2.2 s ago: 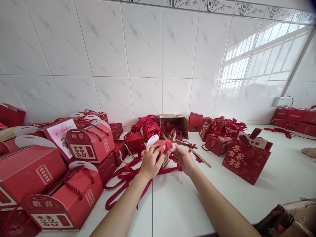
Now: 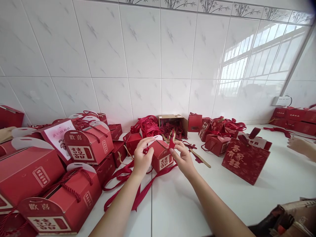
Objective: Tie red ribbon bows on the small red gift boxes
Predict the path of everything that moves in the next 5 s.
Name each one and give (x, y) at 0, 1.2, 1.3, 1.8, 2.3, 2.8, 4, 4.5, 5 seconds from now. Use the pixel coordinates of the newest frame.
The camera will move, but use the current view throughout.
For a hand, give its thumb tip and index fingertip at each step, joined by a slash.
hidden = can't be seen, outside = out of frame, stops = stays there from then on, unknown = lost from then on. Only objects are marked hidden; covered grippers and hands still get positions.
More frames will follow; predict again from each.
small red gift box with cord handle: (161, 156) (163, 156) (164, 155) (163, 156) (163, 157) (164, 159) (167, 165) (166, 166) (173, 160)
red satin ribbon: (165, 170) (165, 173) (165, 174) (165, 174) (164, 174) (165, 175) (160, 199) (160, 198) (178, 193)
left hand: (153, 147)/(155, 139) (162, 152)/(158, 145) (163, 153)/(159, 145) (158, 147)/(159, 148) (158, 146)/(159, 150) (160, 148)/(161, 150) (163, 157)/(160, 142) (159, 158)/(166, 139) (162, 157)/(162, 142)
right hand: (171, 149)/(168, 151) (175, 144)/(172, 148) (174, 144)/(170, 149) (171, 146)/(170, 154) (168, 149)/(172, 158) (169, 148)/(173, 158) (169, 149)/(177, 160) (167, 150)/(172, 161) (179, 143)/(177, 147)

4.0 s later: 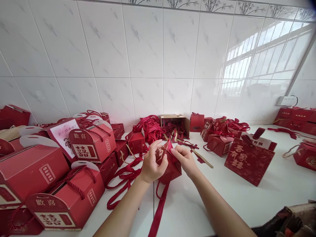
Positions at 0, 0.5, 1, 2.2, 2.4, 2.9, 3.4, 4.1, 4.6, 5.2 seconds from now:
small red gift box with cord handle: (169, 165) (168, 165) (175, 159) (169, 158) (168, 160) (168, 164) stops
red satin ribbon: (162, 197) (162, 197) (180, 192) (185, 173) (185, 173) (188, 179) (175, 151) (176, 149) (175, 147) (172, 152)
left hand: (165, 156)/(162, 141) (161, 157)/(168, 139) (164, 156)/(164, 141) (158, 149)/(159, 146) (157, 147)/(156, 147) (157, 146)/(162, 150) (153, 145)/(148, 153) (155, 149)/(146, 156) (151, 147)/(142, 155) (153, 153)/(144, 155)
right hand: (171, 149)/(179, 159) (170, 150)/(174, 160) (181, 142)/(179, 147) (179, 150)/(175, 148) (178, 146)/(174, 151) (174, 148)/(176, 151) (177, 148)/(181, 148) (178, 150)/(182, 149) (182, 151)/(182, 150) (183, 155)/(183, 157)

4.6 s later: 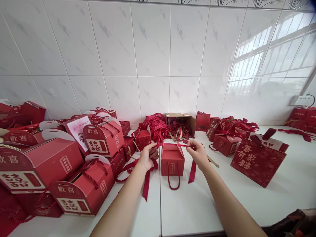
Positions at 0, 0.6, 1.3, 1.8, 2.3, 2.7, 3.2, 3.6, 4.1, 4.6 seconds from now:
red satin ribbon: (181, 145) (177, 149) (177, 144) (180, 141) (188, 141) (202, 147) (214, 151) (215, 146) (190, 134) (186, 140)
left hand: (157, 144)/(149, 151) (160, 149)/(150, 151) (161, 143)/(159, 155) (152, 134)/(155, 134) (153, 118)/(155, 120) (153, 120)/(150, 128) (159, 115)/(156, 125) (180, 107)/(175, 111) (202, 121)/(175, 105) (184, 133)/(183, 120)
right hand: (188, 149)/(188, 148) (188, 153)/(188, 154) (181, 146)/(184, 159) (192, 138)/(191, 140) unknown

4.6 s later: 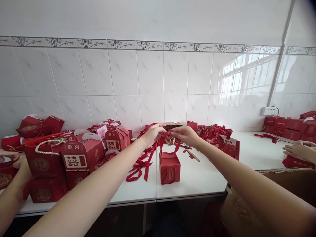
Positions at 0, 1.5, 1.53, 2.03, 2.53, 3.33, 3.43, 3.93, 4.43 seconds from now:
small red gift box with cord handle: (170, 168) (168, 171) (169, 172) (170, 172) (174, 171) (183, 175) (184, 176) (188, 179) (183, 174)
red satin ribbon: (168, 135) (169, 159) (169, 159) (171, 161) (174, 161) (180, 159) (181, 161) (185, 161) (181, 162)
left hand: (167, 132)/(168, 126) (166, 161)/(159, 162) (166, 161)/(159, 161) (167, 162)/(164, 161) (163, 159)/(160, 165) (175, 161)/(179, 155) (175, 163)/(181, 157) (181, 163)/(187, 164) (171, 161)/(171, 163)
right hand: (171, 133)/(168, 136) (175, 158)/(177, 162) (175, 160)/(176, 163) (176, 160)/(185, 168) (185, 161)/(190, 164) (179, 158)/(188, 166) (179, 161)/(188, 167) (186, 166)/(189, 167) (191, 167)/(196, 166)

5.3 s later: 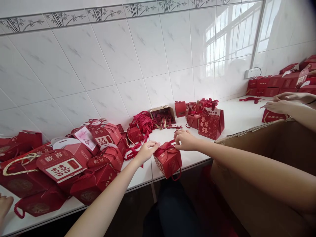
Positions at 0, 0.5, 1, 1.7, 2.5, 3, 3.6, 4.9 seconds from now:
small red gift box with cord handle: (168, 160) (165, 158) (165, 157) (172, 159) (201, 135) (203, 128) stops
red satin ribbon: (166, 147) (163, 146) (161, 146) (165, 144) (205, 128) (203, 121) stops
red satin ribbon: hidden hidden hidden (131, 164) (131, 164) (131, 164) (133, 165) (141, 157)
left hand: (159, 143)/(158, 152) (154, 143)/(153, 149) (151, 149)/(151, 151) (165, 148)/(164, 147) (161, 159)/(160, 155) (162, 161)/(161, 158) (156, 161)/(152, 159) (157, 161)/(157, 158)
right hand: (176, 147)/(180, 149) (176, 150)/(182, 151) (171, 141)/(168, 136) (169, 145)/(168, 145) (186, 130)/(187, 130) unknown

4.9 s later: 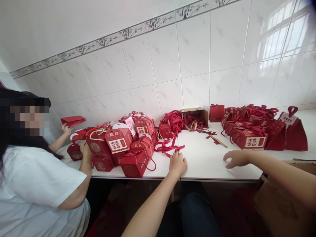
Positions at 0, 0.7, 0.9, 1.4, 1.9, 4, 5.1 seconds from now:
red satin ribbon: (172, 150) (198, 158) (196, 157) (207, 155) (213, 159) (195, 173) (178, 168)
left hand: (185, 159)/(185, 156) (192, 159)/(194, 155) (199, 152)/(196, 150) (206, 162)/(205, 158) (209, 178)/(210, 183) (175, 197)/(174, 206) (178, 196)/(181, 208)
right hand: (227, 168)/(224, 161) (196, 159)/(204, 171) (194, 146)/(192, 157) (201, 141)/(201, 146) (207, 138)/(209, 138) (212, 136)/(216, 132) (191, 138)/(197, 140)

